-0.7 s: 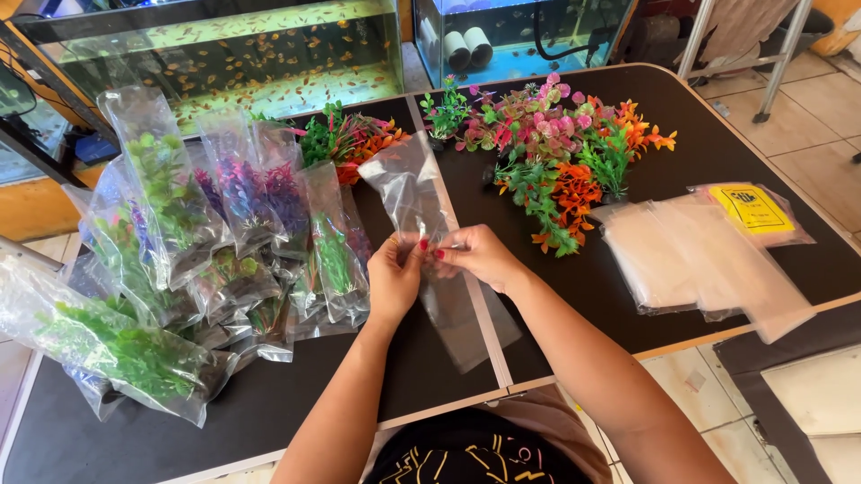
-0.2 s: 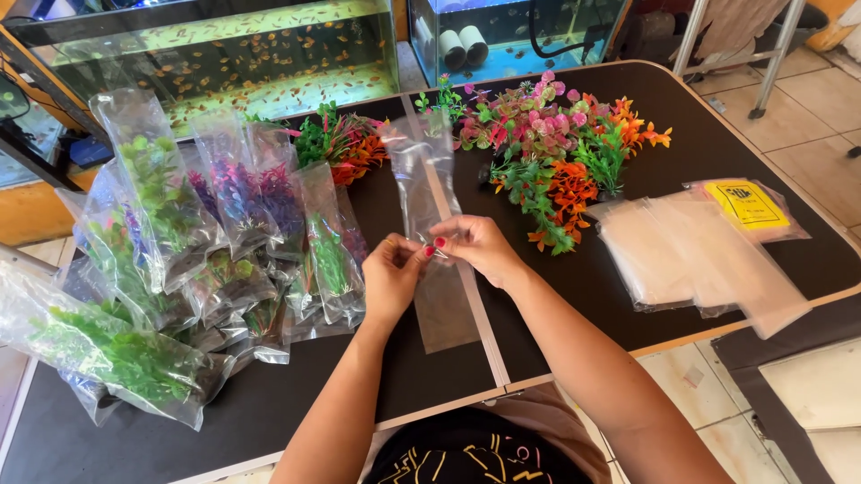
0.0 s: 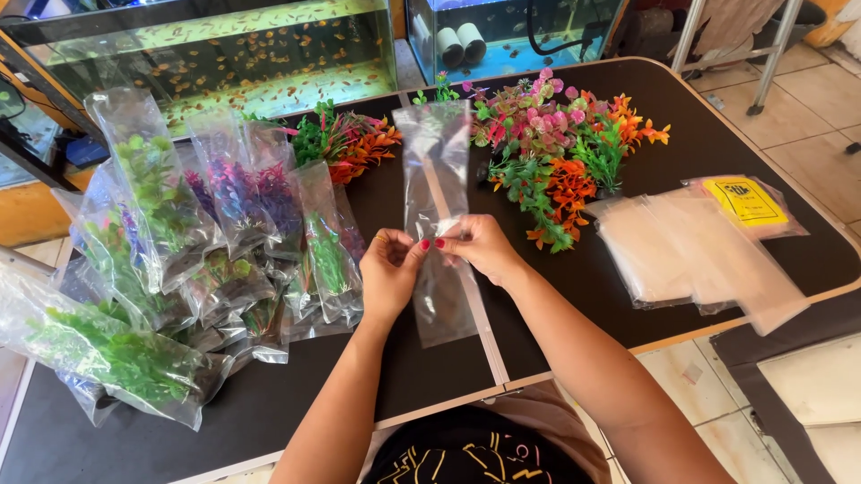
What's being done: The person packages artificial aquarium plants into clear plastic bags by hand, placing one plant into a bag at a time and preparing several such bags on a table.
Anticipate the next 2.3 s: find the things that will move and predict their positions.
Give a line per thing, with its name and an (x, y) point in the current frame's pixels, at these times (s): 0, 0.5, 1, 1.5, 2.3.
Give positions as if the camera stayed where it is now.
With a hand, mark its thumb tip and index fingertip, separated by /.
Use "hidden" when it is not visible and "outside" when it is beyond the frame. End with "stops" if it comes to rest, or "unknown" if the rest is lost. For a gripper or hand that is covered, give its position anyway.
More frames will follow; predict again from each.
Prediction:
empty clear plastic bag: (437, 223) (447, 214) (449, 221) (444, 255) (450, 303)
left hand: (425, 240)/(409, 243) (438, 256)/(438, 269) (449, 254)/(433, 242) (448, 261)/(427, 261) (428, 240)/(415, 244)
right hand: (435, 242)/(436, 238) (439, 229)/(440, 226) stops

